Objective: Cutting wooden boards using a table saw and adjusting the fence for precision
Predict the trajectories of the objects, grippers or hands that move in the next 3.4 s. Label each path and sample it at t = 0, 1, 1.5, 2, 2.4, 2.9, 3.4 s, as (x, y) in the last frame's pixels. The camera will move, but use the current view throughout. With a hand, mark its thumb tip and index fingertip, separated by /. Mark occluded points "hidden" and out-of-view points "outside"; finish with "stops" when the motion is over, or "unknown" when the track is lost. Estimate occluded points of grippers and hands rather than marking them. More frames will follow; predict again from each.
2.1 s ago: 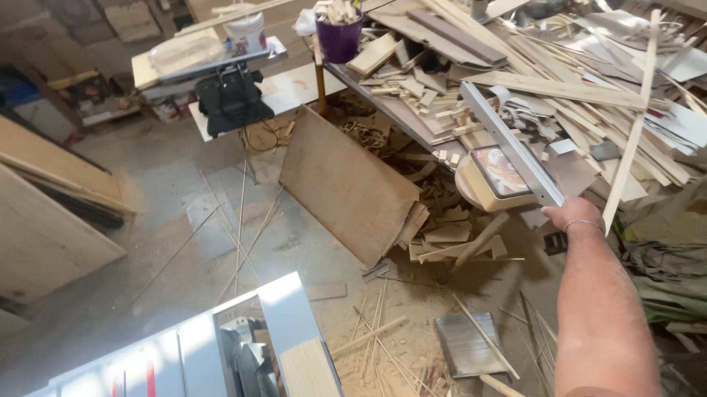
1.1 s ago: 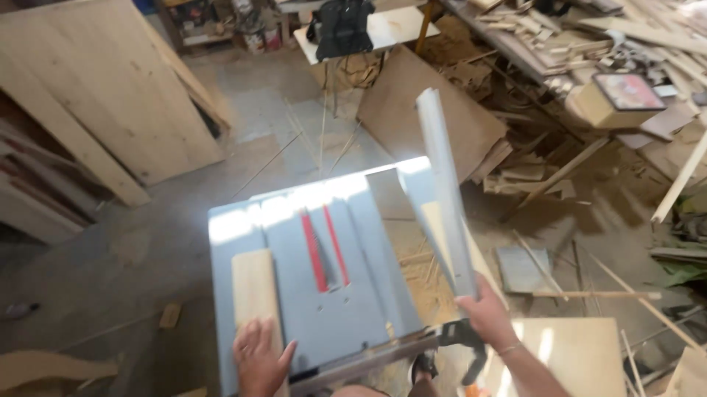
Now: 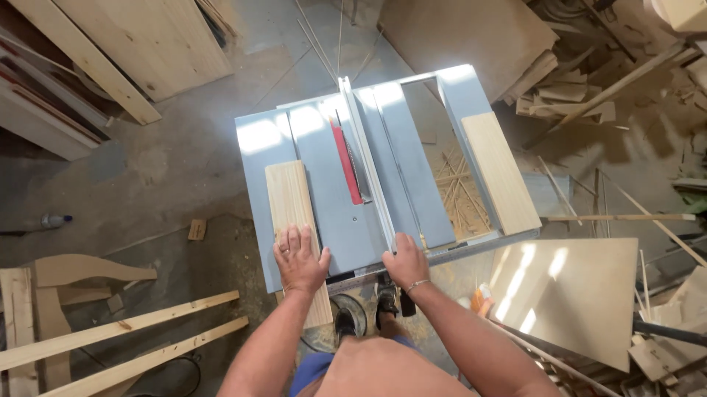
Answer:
aluminum rip fence with black handle: (369, 171) (368, 168) (371, 166) (365, 168) (362, 168) (395, 163) (418, 165)
left hand: (327, 250)/(307, 227) (386, 208)/(369, 207) (392, 212)/(374, 208) (385, 212)/(370, 216) (382, 215)/(365, 216) (415, 207)/(394, 198) (440, 204)/(418, 201)
right hand: (388, 254)/(396, 249) (391, 300)/(397, 302) (402, 300)/(409, 301) (388, 302)/(397, 300) (382, 304)/(389, 303) (418, 289)/(424, 292) (439, 287)/(448, 287)

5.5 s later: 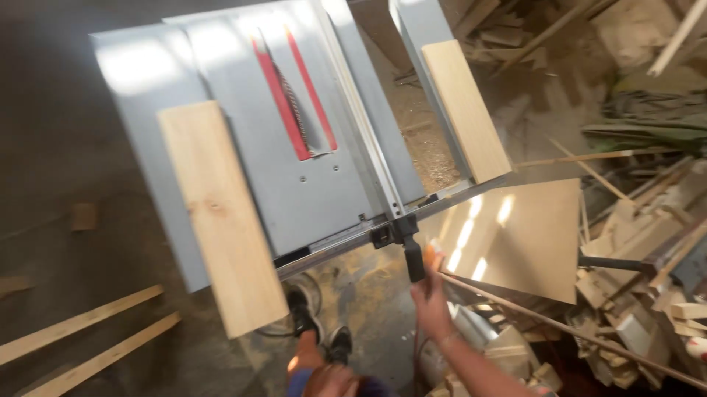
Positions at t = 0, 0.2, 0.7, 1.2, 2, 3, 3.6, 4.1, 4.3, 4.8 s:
aluminum rip fence with black handle: (359, 110) (358, 105) (372, 96) (413, 122) (359, 103) (318, 120) (311, 117) (308, 117) stops
left hand: (357, 380)/(345, 389) (375, 316)/(358, 324) (386, 269)/(379, 246) (340, 339)/(332, 334) (388, 233)/(381, 226) (355, 156)/(329, 148) (344, 154)/(318, 145) (349, 180)/(318, 166) (352, 176)/(317, 163) (257, 205)/(194, 180)
right hand: (415, 286)/(431, 255) (402, 272)/(419, 232) (445, 225)/(450, 213) (470, 209)/(473, 193) (413, 237)/(412, 219) (378, 268)/(386, 237) (364, 264)/(375, 237) (358, 288)/(378, 257) (362, 283)/(381, 249) (379, 252)/(382, 230)

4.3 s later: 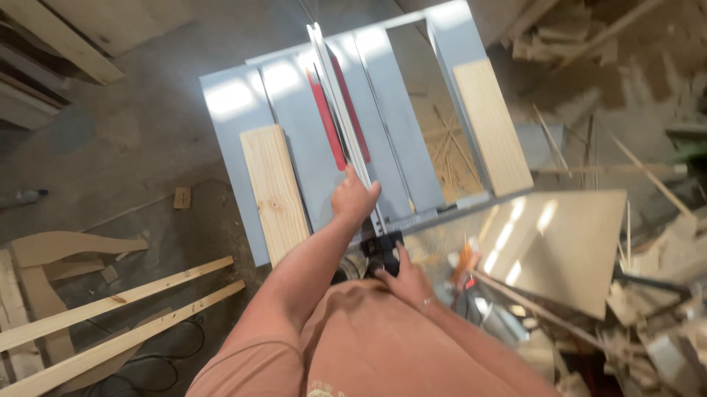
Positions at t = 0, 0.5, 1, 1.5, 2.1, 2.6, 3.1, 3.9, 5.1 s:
pine board with a knot: (276, 205) (279, 211) (294, 214) (297, 200) (341, 252) (350, 247) (355, 244) (341, 211) (340, 195)
left hand: (376, 185)/(351, 172) (304, 203)/(261, 184) (293, 235)/(320, 212) (307, 191)/(260, 169) (314, 189)/(306, 168) (329, 182)/(327, 162) (336, 192)/(333, 163) (332, 191)/(328, 155) (331, 179)/(328, 149)
right hand: (378, 268)/(398, 243) (393, 246)/(398, 229) (398, 244)/(426, 205) (322, 284)/(338, 260) (366, 320)/(371, 311) (380, 314)/(377, 310) (383, 310)/(379, 302) (384, 275)/(402, 253) (385, 284)/(404, 263)

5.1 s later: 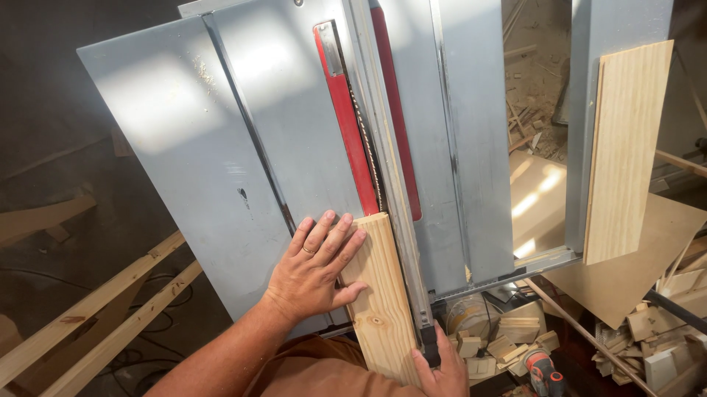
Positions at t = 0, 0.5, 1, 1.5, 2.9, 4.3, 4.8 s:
aluminum rip fence with black handle: (389, 154) (389, 155) (392, 160) (395, 183) (405, 235) (398, 207) (396, 204)
pine board with a knot: (382, 314) (381, 315) (386, 315) (379, 307) (290, 275) stops
left hand: (369, 285)/(363, 232) (368, 286)/(363, 233) (370, 290)/(365, 238) (364, 291)/(366, 237) (404, 311)/(386, 259) (414, 293)/(392, 238) (413, 289)/(407, 244)
right hand: (415, 354)/(438, 323) (415, 354)/(435, 321) (406, 321)/(430, 289) (404, 317)/(424, 286) (418, 390)/(441, 376) (403, 317)/(422, 313) (404, 317)/(422, 312)

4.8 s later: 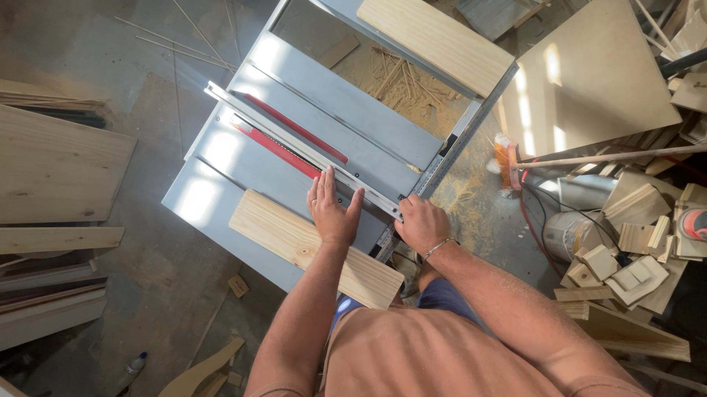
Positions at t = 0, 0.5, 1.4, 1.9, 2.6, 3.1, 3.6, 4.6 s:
pine board with a knot: (316, 251) (316, 251) (316, 251) (316, 251) (324, 251) (459, 284) (539, 271) (407, 273)
left hand: (364, 192)/(330, 167) (365, 192)/(332, 167) (373, 195)/(332, 162) (373, 196)/(331, 164) (412, 349)/(401, 329) (346, 243)/(340, 239) (342, 242)/(343, 238) (399, 315)/(395, 337)
right hand: (396, 223)/(407, 211) (394, 224)/(410, 211) (446, 183)/(437, 206) (442, 211)/(434, 222) (392, 274)/(398, 272) (542, 334)/(536, 318) (606, 339)/(601, 324) (476, 301)/(476, 298)

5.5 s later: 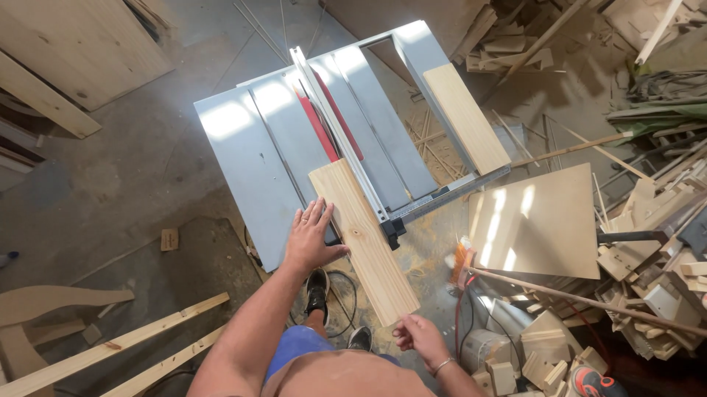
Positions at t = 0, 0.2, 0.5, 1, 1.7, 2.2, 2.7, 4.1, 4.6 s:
pine board with a knot: (363, 239) (362, 235) (359, 229) (356, 220) (349, 209) (341, 196) (334, 186) (326, 166) (324, 160)
left hand: (348, 249)/(331, 203) (346, 245)/(329, 199) (343, 240)/(327, 193) (341, 233)/(323, 184) (334, 221)/(317, 174) (328, 209)/(311, 165) (329, 213)/(325, 185) (357, 249)/(336, 196) (351, 240)/(332, 188)
right hand: (403, 315)/(398, 326) (399, 308)/(396, 323) (398, 303)/(393, 318) (393, 294)/(389, 310) (386, 281)/(382, 297) (379, 270)/(375, 286) (374, 261)/(369, 273) (362, 236)/(355, 246) (359, 238)/(360, 233)

